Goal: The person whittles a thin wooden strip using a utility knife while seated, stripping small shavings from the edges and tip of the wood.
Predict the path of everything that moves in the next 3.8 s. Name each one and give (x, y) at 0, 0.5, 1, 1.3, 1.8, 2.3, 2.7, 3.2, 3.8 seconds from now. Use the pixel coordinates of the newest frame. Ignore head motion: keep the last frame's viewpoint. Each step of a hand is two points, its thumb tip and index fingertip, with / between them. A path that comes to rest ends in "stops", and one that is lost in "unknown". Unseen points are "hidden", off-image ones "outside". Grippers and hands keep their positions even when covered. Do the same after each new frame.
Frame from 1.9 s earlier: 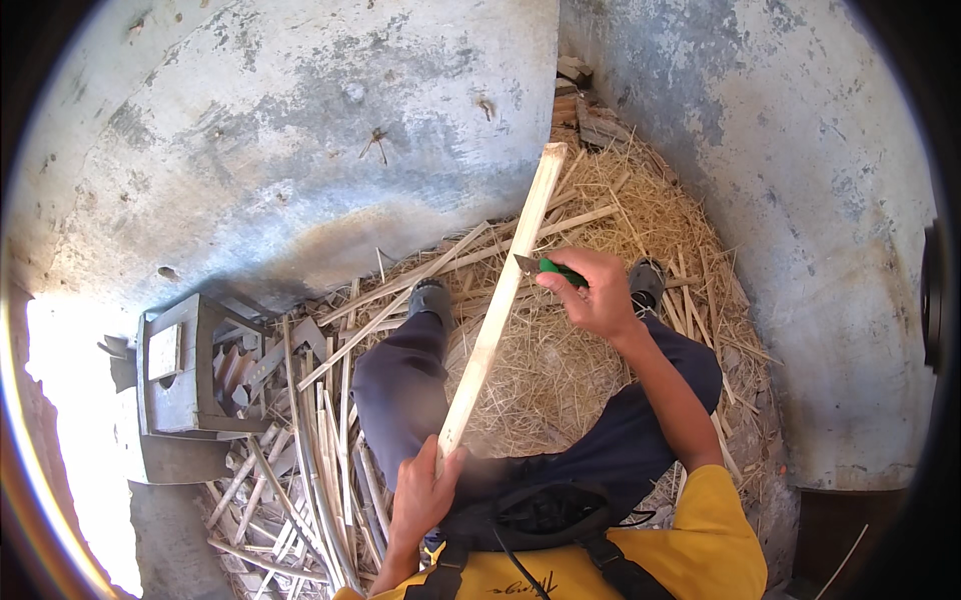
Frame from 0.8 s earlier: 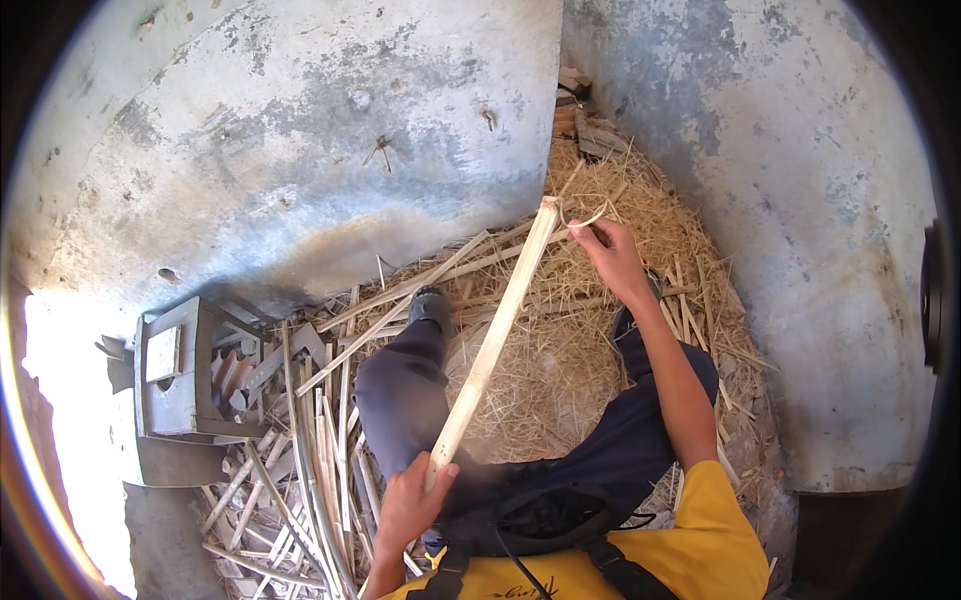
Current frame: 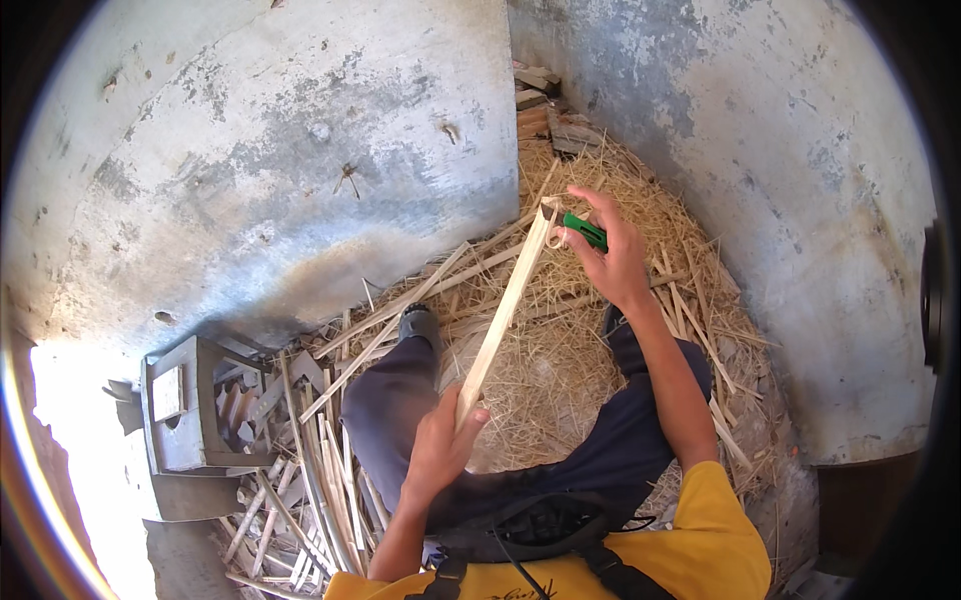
pale bamboo strip: (497, 330) (494, 327) (492, 330) (489, 334) (480, 341) (459, 364) (503, 404) (437, 349) (461, 366)
green utility knife: (583, 228) (578, 236) (573, 252) (575, 253) (564, 246) (552, 256) (663, 189) (537, 270) (538, 254)
left hand: (479, 404)/(473, 396) (473, 410)/(463, 419) (465, 411)/(468, 413) (460, 413)/(466, 416) (457, 420)/(448, 430) (443, 438)/(430, 446) (443, 478)/(454, 492) (425, 437)/(416, 448) (449, 445)/(431, 448)
right hand: (561, 228)/(567, 200) (557, 234)/(550, 212) (564, 223)/(549, 215) (568, 224)/(546, 222) (544, 256)/(559, 238) (530, 262)/(545, 248) (628, 176)/(636, 186) (519, 277)/(527, 259) (522, 265)/(532, 247)

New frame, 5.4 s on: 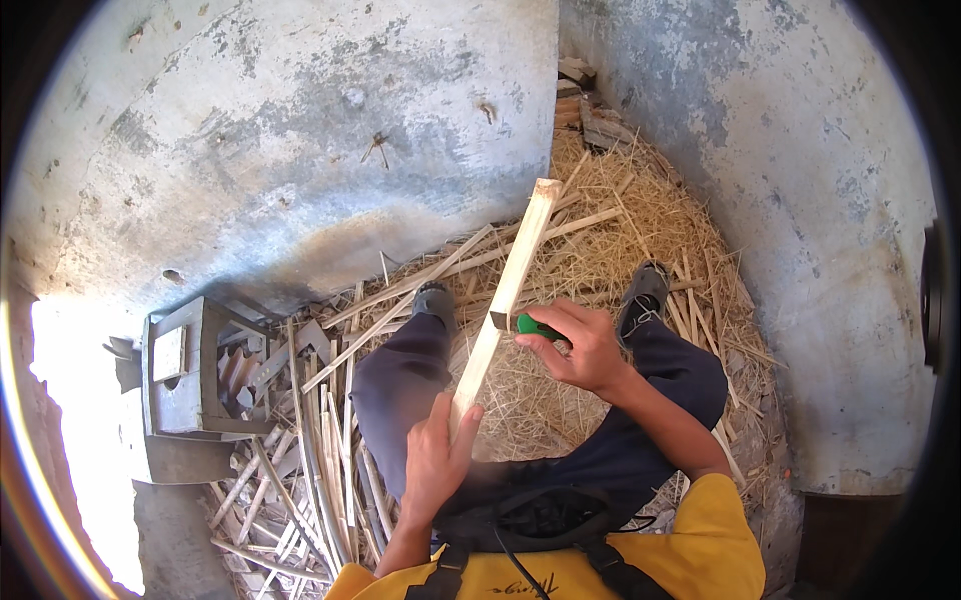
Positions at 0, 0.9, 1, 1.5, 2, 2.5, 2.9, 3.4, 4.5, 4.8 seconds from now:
pale bamboo strip: (494, 324) (483, 360) (480, 365) (479, 349) (508, 363) (502, 362) (497, 361) (488, 363) (471, 340) (475, 345)
green utility knife: (535, 325) (569, 262) (564, 267) (597, 274) (611, 260) (621, 247) (605, 260) (574, 270) (619, 258) (564, 277)
left hand: (477, 411)/(461, 416) (468, 439)/(449, 445) (464, 441)/(448, 450) (467, 430)/(452, 434) (483, 438)/(469, 441) (480, 437)/(466, 442) (478, 430)/(466, 436) (476, 434)/(452, 437) (467, 422)/(441, 429) (466, 427)/(450, 435)
right hand: (519, 340)/(525, 314) (549, 269)/(558, 253) (546, 270)/(554, 257) (558, 272)/(566, 256) (576, 246)/(579, 237) (577, 242)/(573, 242) (569, 248)/(567, 237) (563, 268)/(563, 261) (575, 246)/(594, 222) (545, 285)/(560, 256)

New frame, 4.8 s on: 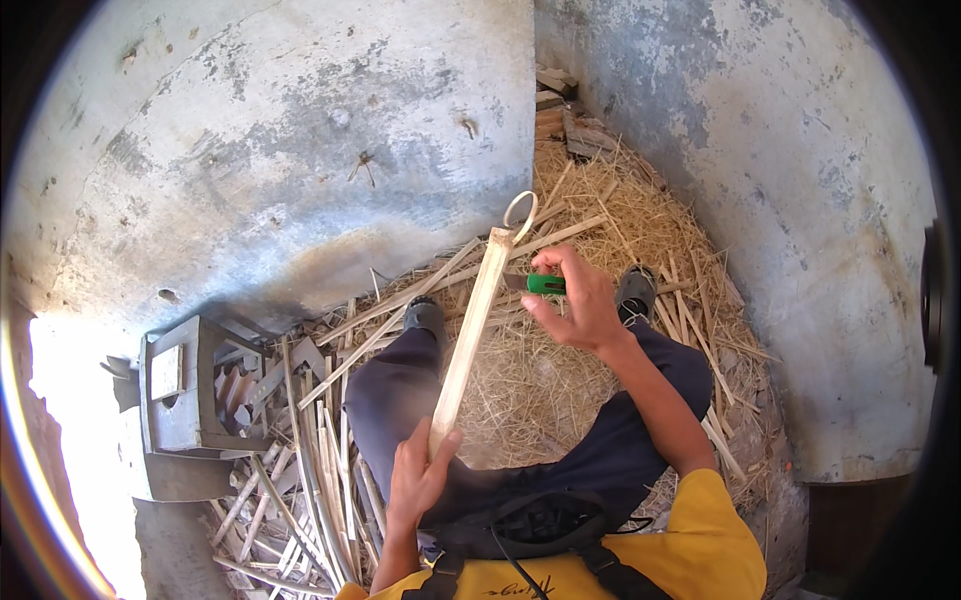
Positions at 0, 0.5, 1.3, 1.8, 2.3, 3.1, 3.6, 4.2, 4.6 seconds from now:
pale bamboo strip: (463, 354) (466, 360) (465, 368) (504, 410) (465, 372) (497, 362) (503, 329) (483, 288) (497, 263)
green utility knife: (544, 283) (542, 264) (532, 265) (552, 267) (572, 269) (603, 245) (602, 228) (546, 278) (518, 335)
left hand: (457, 433)/(442, 442) (452, 440)/(446, 450) (463, 446)/(439, 446) (478, 468)/(456, 461) (446, 450)/(444, 456) (433, 479)/(437, 456) (457, 428)/(459, 408) (469, 398)/(458, 369) (470, 384)/(465, 363)
right hand: (526, 292)/(539, 263) (529, 276)/(538, 256) (518, 271)/(527, 258) (568, 210)/(564, 208) (550, 249)/(530, 236) (573, 217)/(569, 209) (561, 212)/(590, 180) (536, 283)/(549, 271) (502, 351)/(510, 329)

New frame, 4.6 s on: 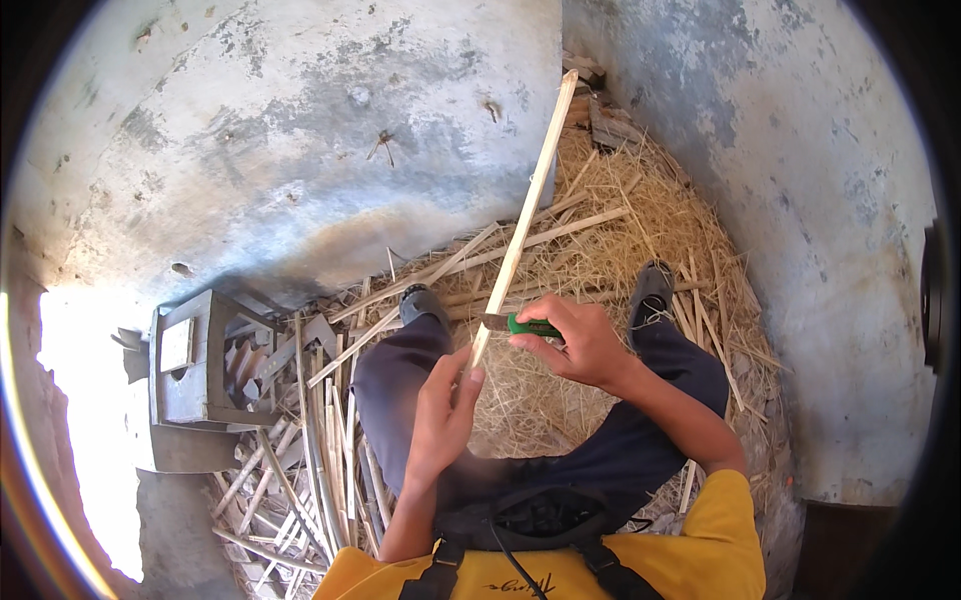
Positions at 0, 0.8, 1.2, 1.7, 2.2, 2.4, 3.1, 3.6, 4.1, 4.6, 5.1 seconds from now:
pale bamboo strip: (515, 249) (505, 246) (507, 255) (505, 269) (477, 281) (479, 269) (493, 247) (490, 251) (484, 303) (493, 274) (507, 270)
green utility knife: (532, 325) (526, 332) (529, 329) (536, 314) (586, 252) (538, 308) (515, 348) (518, 342) (615, 213) (543, 305) (533, 317)
left hand: (480, 372)/(476, 350) (472, 366)/(473, 351) (474, 370)/(475, 352) (471, 384)/(472, 369) (451, 399)/(439, 381) (456, 384)/(440, 368) (472, 374)/(448, 357) (465, 377)/(442, 360) (458, 421)/(437, 405) (467, 402)/(445, 388) (470, 404)/(455, 388)
right hand: (514, 341)/(524, 318) (500, 350)/(510, 337) (501, 346)/(509, 333) (527, 304)/(534, 301) (567, 253)/(582, 242) (516, 318)/(532, 297) (494, 365)/(499, 346) (498, 358)/(501, 338) (596, 217)/(603, 222) (521, 317)/(537, 301) (513, 332)/(526, 316)

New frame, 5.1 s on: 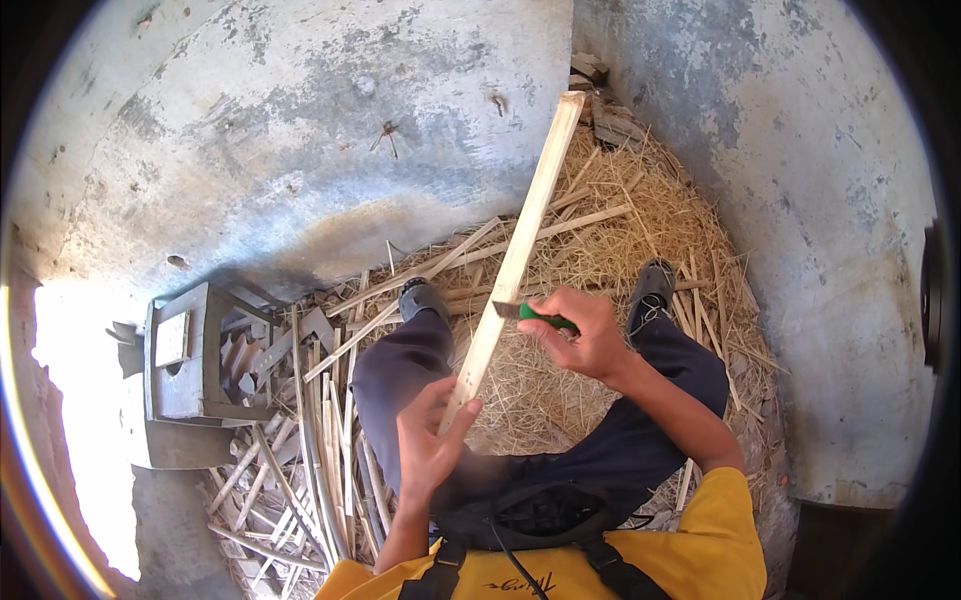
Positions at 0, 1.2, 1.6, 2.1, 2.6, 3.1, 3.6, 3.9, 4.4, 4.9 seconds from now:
pale bamboo strip: (514, 267) (472, 329) (493, 283) (508, 275) (501, 285) (494, 329) (489, 376) (464, 321) (535, 291) (539, 294)
green utility knife: (541, 315) (635, 203) (551, 302) (539, 318) (531, 319) (574, 246) (694, 180) (623, 218) (609, 244) (613, 246)
left hand: (476, 403)/(459, 386) (448, 453)/(435, 439) (456, 425)/(443, 412) (469, 421)/(454, 404) (467, 427)/(453, 412) (460, 455)/(442, 438) (445, 489)/(430, 475) (436, 450)/(420, 435) (471, 421)/(474, 407) (467, 407)/(490, 405)
right hand: (521, 330)/(534, 315) (614, 198)/(620, 202) (528, 315)/(544, 298) (519, 334)/(536, 317) (523, 318)/(539, 308) (560, 244)/(573, 242) (671, 165)/(678, 170) (606, 218)/(609, 213) (580, 229)/(571, 222) (585, 227)/(583, 221)

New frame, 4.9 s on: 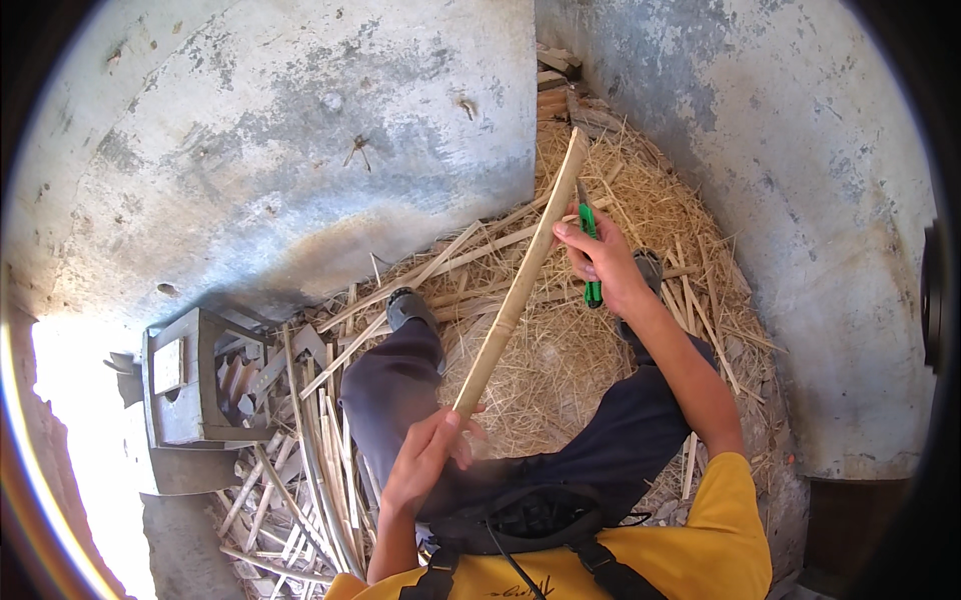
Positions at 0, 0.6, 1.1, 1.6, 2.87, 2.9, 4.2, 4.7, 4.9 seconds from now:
pale bamboo strip: (517, 297) (496, 311) (480, 277) (491, 266) (469, 307) (468, 301) (478, 280) (482, 305) (478, 292)
green utility knife: (589, 242) (590, 243) (538, 295) (510, 343) (610, 202) (603, 211) (515, 333) (581, 235) (540, 278)
left hand: (454, 414)/(478, 410) (481, 428)/(466, 420) (467, 399)/(457, 392) (473, 388)/(465, 378) (452, 431)/(446, 439) (451, 429)/(446, 438) (463, 403)/(459, 412) (455, 433)/(454, 445) (455, 420)/(452, 433)
right hand: (557, 225)/(557, 219) (558, 224)/(559, 219) (519, 311)/(536, 294) (498, 361)/(500, 343) (595, 197)/(602, 202) (588, 207)/(596, 209) (500, 343)/(502, 325) (570, 234)/(573, 228) (525, 288)/(526, 270)

